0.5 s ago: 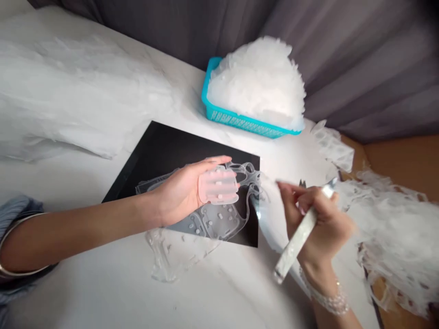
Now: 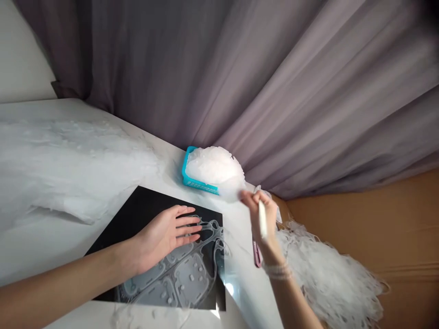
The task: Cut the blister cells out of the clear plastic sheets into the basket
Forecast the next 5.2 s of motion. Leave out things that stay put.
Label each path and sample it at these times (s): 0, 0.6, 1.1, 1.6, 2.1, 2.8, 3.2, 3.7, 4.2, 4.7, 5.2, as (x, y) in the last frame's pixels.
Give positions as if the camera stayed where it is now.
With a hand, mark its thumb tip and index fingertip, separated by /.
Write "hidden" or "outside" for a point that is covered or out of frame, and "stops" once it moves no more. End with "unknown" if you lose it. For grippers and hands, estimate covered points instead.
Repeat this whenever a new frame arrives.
craft knife with white wrapped handle: (262, 218) (304, 212) (287, 256) (271, 249) (231, 240) (242, 268) (231, 281) (230, 291) (217, 322) outside (280, 249)
clear plastic blister sheet: (175, 274) (175, 274) (175, 274) (175, 274) (172, 264) (175, 246) (173, 246) (173, 246) (174, 246) (173, 244) (178, 247)
left hand: (187, 207)/(194, 209) (190, 196)/(198, 198) (236, 252)/(253, 239) unknown
right hand: (243, 193)/(254, 208) (267, 185)/(262, 195) (264, 232)/(263, 248) (246, 225)/(261, 238) (224, 227)/(232, 230) (224, 249)/(203, 255) (198, 269)/(196, 270) (194, 272)/(191, 274) (192, 280)/(184, 282) (186, 285)/(177, 266) (264, 240)/(259, 240)

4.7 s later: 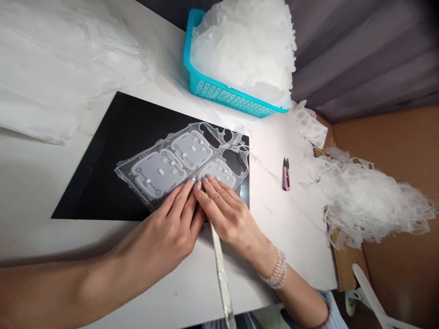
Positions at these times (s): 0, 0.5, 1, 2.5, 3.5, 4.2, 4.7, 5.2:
craft knife with white wrapped handle: (219, 265) (336, 177) (381, 231) (267, 210) (316, 245) (318, 215) outside hidden
clear plastic blister sheet: (187, 168) (195, 171) (194, 185) stops
translucent blister cell: hidden (284, 164) (241, 189) (221, 201) (226, 204) (245, 179) outside hidden
left hand: (190, 224)/(203, 198) (195, 218)/(207, 195) (227, 164)/(247, 205) (248, 211)/(244, 214) (244, 196)/(254, 195) (240, 179)/(227, 152) (194, 101)/(202, 111) unknown
right hand: (208, 207)/(194, 190) (308, 165)/(301, 165) (325, 200)/(301, 195) (253, 182)/(265, 198) (252, 206)/(284, 228) (269, 174)/(290, 192) outside unknown

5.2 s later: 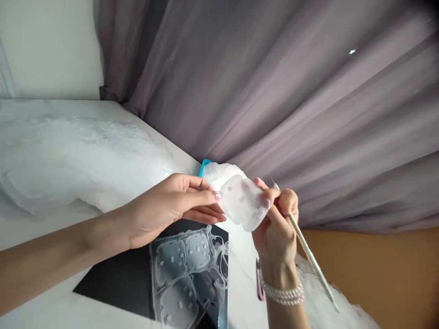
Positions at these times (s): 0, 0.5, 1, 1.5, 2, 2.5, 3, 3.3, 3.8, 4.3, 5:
craft knife with white wrapped handle: (305, 245) (321, 257) (295, 236) (262, 188) (228, 258) (255, 249) (221, 257) (215, 256) (212, 281) (212, 275) (210, 266)
clear plastic blister sheet: (188, 272) (188, 272) (188, 272) (188, 272) (191, 270) (193, 266) (190, 265) (187, 265) (186, 262) stops
left hand: (226, 195)/(223, 203) (231, 203)/(232, 194) (221, 194)/(222, 184) (191, 213)/(195, 202) (184, 237)/(183, 236) (184, 229)/(186, 226) (174, 268)/(183, 251) (173, 275)/(184, 253) (165, 281)/(182, 255) (167, 279)/(181, 251) (167, 278)/(180, 253)
right hand: (259, 198)/(281, 215) (270, 200)/(290, 218) (262, 192)/(280, 210) (261, 178)/(260, 184) (227, 251)/(230, 251) (251, 235)/(246, 238) (198, 245)/(191, 243) (194, 245)/(187, 247) (192, 255)/(184, 256) (191, 256)/(183, 252) (190, 250)/(182, 247)

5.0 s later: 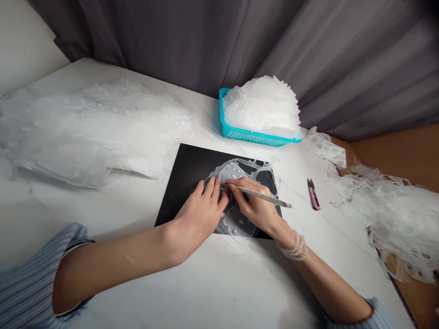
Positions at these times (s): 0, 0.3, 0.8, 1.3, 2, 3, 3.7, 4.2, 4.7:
craft knife with white wrapped handle: (259, 195) (255, 198) (252, 211) (233, 222) (354, 184) (285, 212) (356, 236) (355, 218) (351, 205)
clear plastic blister sheet: (231, 196) (230, 197) (229, 192) (234, 185) (257, 204) (266, 216) stops
translucent blister cell: hidden hidden hidden hidden (285, 170) (248, 204) (256, 194) stops
left hand: (221, 209)/(225, 190) (220, 210)/(224, 189) (221, 209)/(224, 189) (216, 207)/(221, 189) (247, 184)/(246, 199) (266, 205)/(260, 214) (278, 190)/(271, 166) (273, 188)/(270, 169) (272, 186)/(269, 168)
right hand: (233, 186)/(225, 185) (233, 188)/(226, 188) (230, 191)/(221, 186) (225, 195)/(216, 189) (316, 175)/(311, 169) (265, 192)/(282, 200) (286, 196)/(315, 212) (281, 190)/(306, 198) (279, 188)/(303, 195)

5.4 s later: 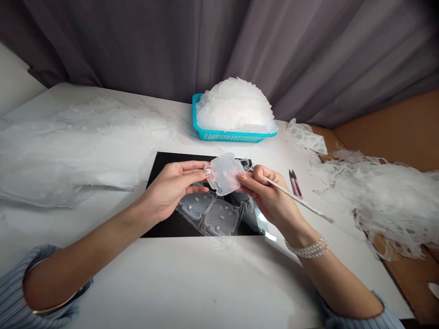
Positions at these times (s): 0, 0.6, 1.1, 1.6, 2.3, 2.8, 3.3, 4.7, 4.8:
craft knife with white wrapped handle: (295, 196) (297, 187) (299, 186) (287, 181) (277, 176) (378, 289) (406, 221) (271, 155) (279, 158)
clear plastic blister sheet: (213, 207) (213, 207) (213, 207) (213, 207) (215, 200) (237, 225) (237, 225) (215, 196) (217, 190)
left hand: (214, 168)/(217, 166) (214, 169)/(218, 165) (214, 168)/(217, 164) (201, 165)/(204, 157) (209, 176)/(211, 165) (248, 172)/(264, 173) (293, 213)/(311, 212) (205, 168)/(204, 174) (205, 160)/(206, 165)

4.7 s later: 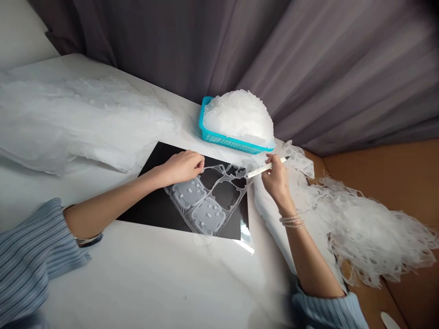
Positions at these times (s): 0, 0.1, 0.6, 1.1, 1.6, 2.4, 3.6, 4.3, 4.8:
craft knife with white wrapped handle: (265, 167) (271, 171) (265, 206) (235, 217) (225, 223) (212, 248) (300, 205) (253, 224) (258, 240)
clear plastic blister sheet: (205, 195) (209, 189) (207, 183) (204, 180) (204, 180) (206, 180) (217, 184) (219, 181) (219, 181)
translucent blister cell: hidden hidden hidden hidden hidden hidden (262, 194) (208, 208) (209, 211)
left hand: (201, 167)/(199, 171) (203, 159)/(202, 163) (194, 185)/(199, 183) (189, 230)/(195, 207) (187, 231)/(195, 206) (186, 231)/(192, 210) (190, 227)/(195, 204) (219, 205)/(221, 207) (226, 211)/(223, 210)
right hand: (266, 172)/(264, 165) (272, 173)/(271, 166) (238, 188)/(226, 187) (203, 208)/(196, 205) (198, 206)/(189, 204) (196, 213)/(188, 205) (291, 191)/(288, 190) (236, 199)/(247, 209) (231, 209)/(251, 221)

